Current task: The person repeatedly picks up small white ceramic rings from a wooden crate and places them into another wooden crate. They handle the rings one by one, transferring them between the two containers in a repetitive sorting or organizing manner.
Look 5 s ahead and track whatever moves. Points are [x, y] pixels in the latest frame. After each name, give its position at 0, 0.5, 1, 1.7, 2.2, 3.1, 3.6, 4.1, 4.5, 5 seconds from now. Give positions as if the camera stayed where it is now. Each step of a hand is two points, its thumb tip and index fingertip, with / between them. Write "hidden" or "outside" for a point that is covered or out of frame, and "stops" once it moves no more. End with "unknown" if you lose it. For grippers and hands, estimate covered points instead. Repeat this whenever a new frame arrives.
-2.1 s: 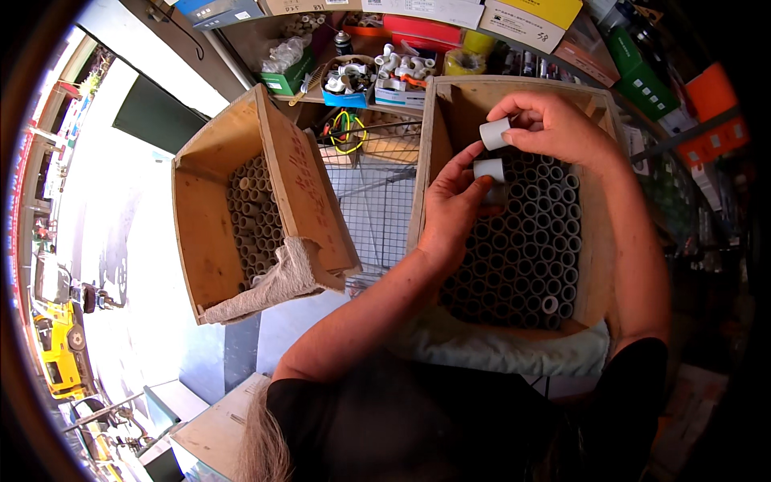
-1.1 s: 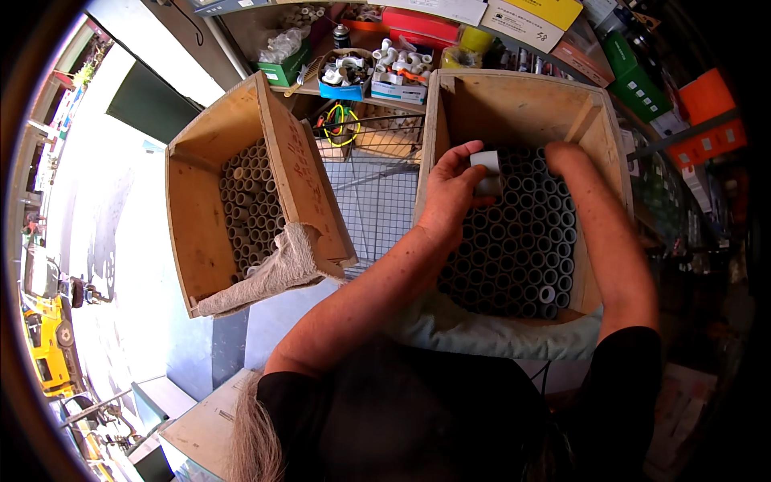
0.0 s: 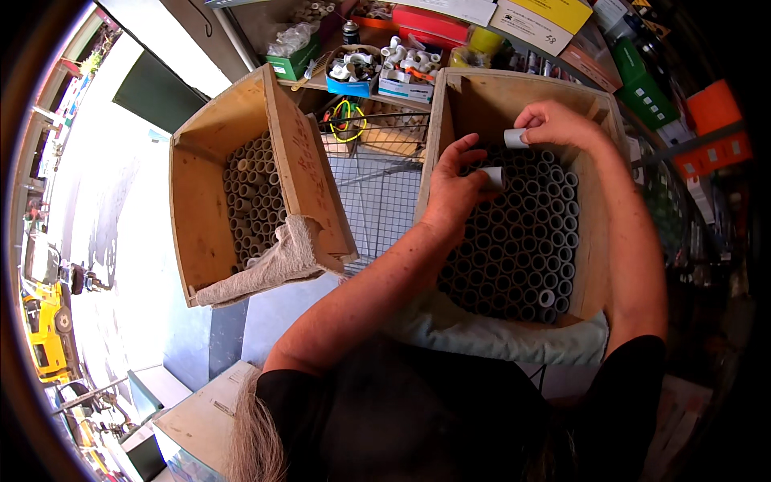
small white ceramic ring: [490, 178] [492, 180] [491, 178] [505, 153] hidden hidden hidden hidden hidden hidden
left hand: [486, 173]/[474, 140] [486, 174]/[477, 145] [484, 174]/[475, 147] [481, 167]/[466, 144] [484, 167]/[467, 146] [485, 170]/[468, 147] [488, 169]/[472, 148] [392, 134]/[410, 114] [245, 151]/[249, 143] [278, 176]/[281, 165]
right hand: [525, 139]/[520, 130] [546, 164]/[542, 159] [535, 159]/[534, 155] [515, 150]/[511, 145] [530, 163]/[532, 161] [527, 167]/[531, 162] [523, 163]/[526, 156] [522, 79]/[515, 60] [531, 95]/[519, 68] [528, 98]/[514, 66]

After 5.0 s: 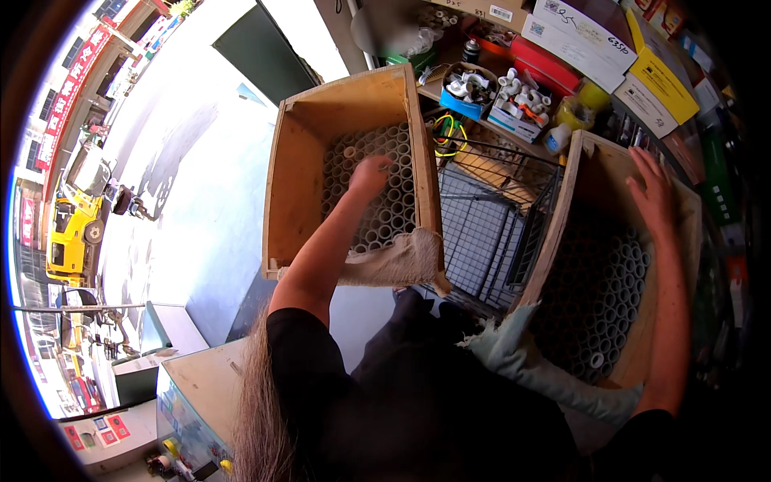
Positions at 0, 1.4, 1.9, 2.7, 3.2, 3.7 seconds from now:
small white ceramic ring: hidden hidden [439, 90] [612, 210] [613, 204] [608, 210]
small white ceramic ring: hidden hidden [437, 111] [608, 227] [606, 225] [595, 293]
small white ceramic ring: hidden hidden [446, 128] [613, 245] [610, 247] [581, 304]
left hand: [384, 173]/[389, 163] [382, 171]/[381, 165] [428, 107]/[434, 102] [604, 224]/[611, 217] [605, 225]/[608, 214] [589, 284]/[603, 278]
right hand: [637, 180]/[634, 148] [637, 180]/[635, 149] [636, 184]/[634, 149] [629, 192]/[619, 181] [624, 201]/[611, 193] [610, 219]/[607, 211]

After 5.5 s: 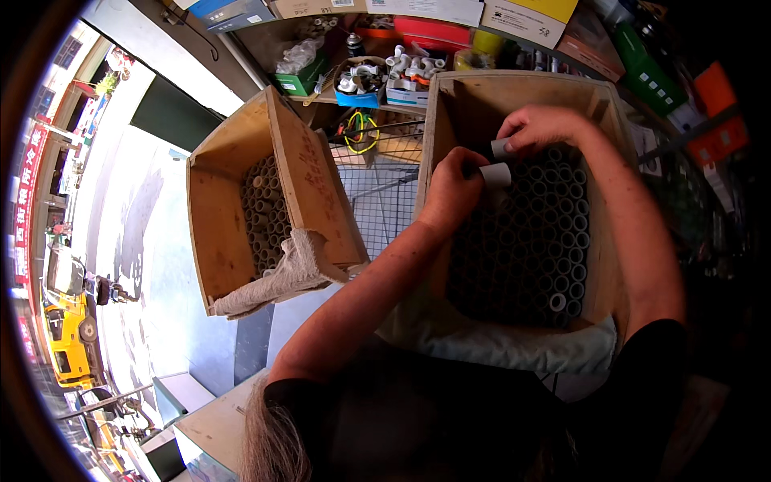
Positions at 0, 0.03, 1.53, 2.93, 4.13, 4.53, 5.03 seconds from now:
small white ceramic ring: [495, 176] [499, 183] [503, 261] [490, 167] hidden hidden hidden
small white ceramic ring: hidden hidden hidden [504, 195] [492, 273] [489, 275] [487, 224]
left hand: [478, 174]/[482, 163] [482, 182]/[487, 172] [495, 250]/[505, 247] [484, 165]/[482, 162] [502, 260]/[512, 254] [500, 263]/[508, 257] [500, 232]/[507, 219]
right hand: [511, 150]/[503, 144] [511, 150]/[504, 141] [515, 163]/[513, 164] [505, 168]/[502, 155] [502, 141]/[499, 133] [507, 158]/[504, 157] [510, 152]/[508, 149]

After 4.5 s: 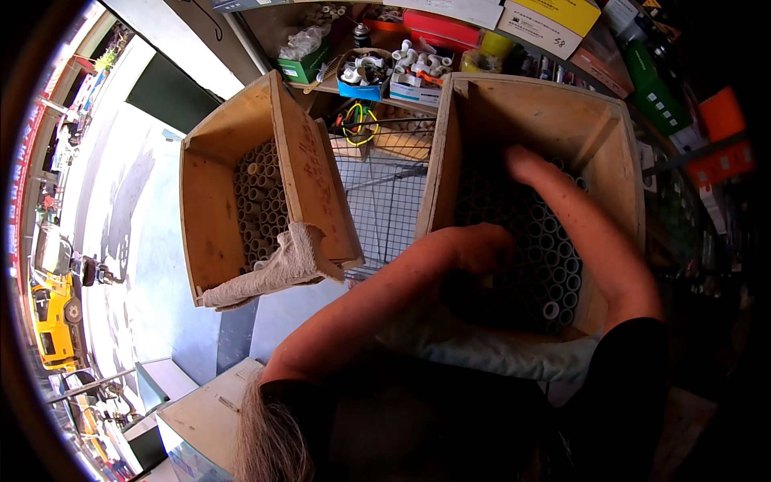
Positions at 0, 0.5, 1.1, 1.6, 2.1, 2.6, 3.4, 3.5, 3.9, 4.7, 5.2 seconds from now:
small white ceramic ring: [487, 280] [488, 229] [486, 166] hidden hidden hidden hidden hidden hidden hidden hidden
left hand: [498, 268]/[506, 263] [501, 238]/[508, 225] [489, 177]/[470, 142] [509, 259]/[510, 245] [500, 267]/[504, 254] [496, 269]/[501, 254] [518, 248]/[531, 238] [482, 210]/[506, 196] [222, 125]/[231, 117] [302, 172]/[303, 157] [308, 171]/[309, 165]
right hand: [509, 163]/[506, 162] [513, 157]/[511, 154] [498, 164]/[495, 164] [502, 138]/[501, 127] [495, 143]/[494, 143] [491, 143]/[493, 144] [599, 128]/[597, 97] [603, 122]/[604, 93] [606, 121]/[611, 94] [610, 128]/[617, 98] [608, 130]/[614, 96]

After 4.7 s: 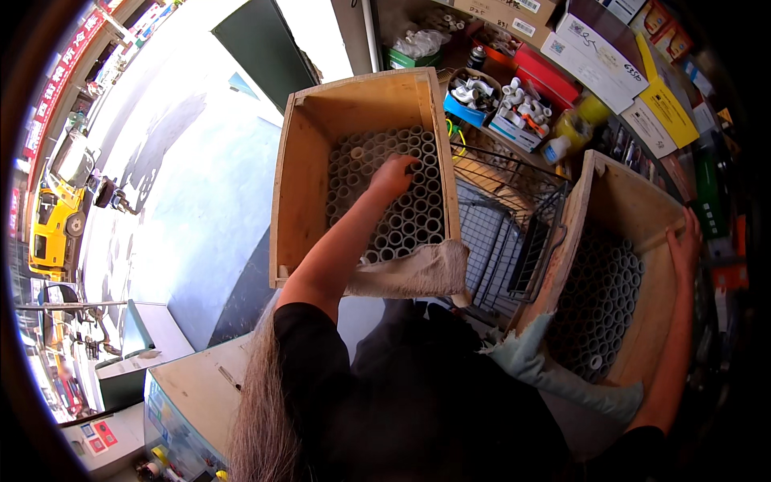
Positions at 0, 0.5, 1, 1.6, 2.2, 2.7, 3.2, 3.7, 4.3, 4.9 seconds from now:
small white ceramic ring: hidden hidden [390, 129] [635, 211] [612, 239] [610, 239] [611, 218] hidden hidden hidden
small white ceramic ring: hidden hidden [394, 142] [625, 229] [608, 254] [605, 258] [591, 320] [585, 330] [580, 331] [584, 324]
left hand: [410, 177]/[415, 162] [413, 177]/[413, 171] [384, 142]/[386, 133] [623, 225]/[629, 217] [605, 254]/[606, 246] [605, 256]/[607, 244] [587, 311]/[602, 308] [581, 320]/[596, 321] [576, 320]/[590, 321] [580, 312]/[591, 312]
right hand: [676, 228]/[687, 207] [675, 231]/[687, 207] [667, 228]/[684, 204] [665, 225]/[683, 204] [632, 234]/[626, 231] [621, 243]/[612, 229] [614, 223]/[618, 211] [598, 215]/[606, 214] [589, 212]/[596, 214] [593, 215]/[600, 219]

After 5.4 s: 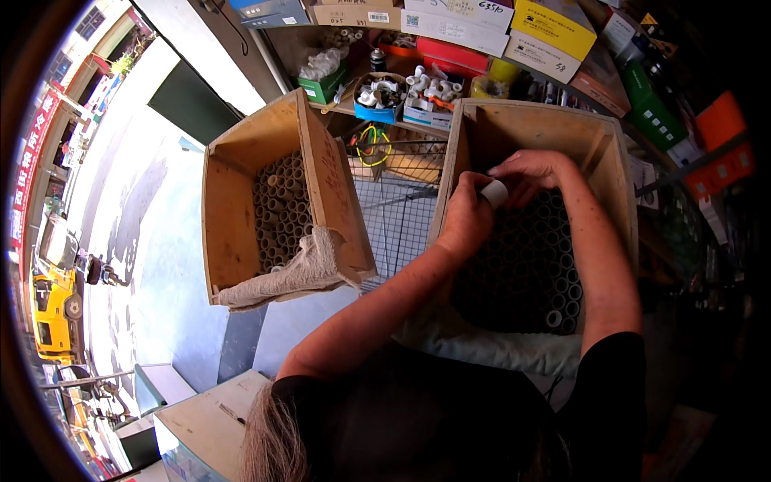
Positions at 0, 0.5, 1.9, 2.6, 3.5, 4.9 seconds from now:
small white ceramic ring: [494, 193] [497, 192] [513, 246] [494, 187] [537, 171] hidden
left hand: [484, 197]/[486, 183] [484, 192]/[488, 180] [499, 242]/[510, 236] [491, 189]/[473, 168] [499, 196]/[482, 179] [505, 204]/[491, 188]
right hand: [494, 173]/[493, 186] [492, 166]/[489, 166] [525, 171]/[529, 172] [492, 167]/[487, 173] [535, 163]/[543, 166] [527, 163]/[534, 165]

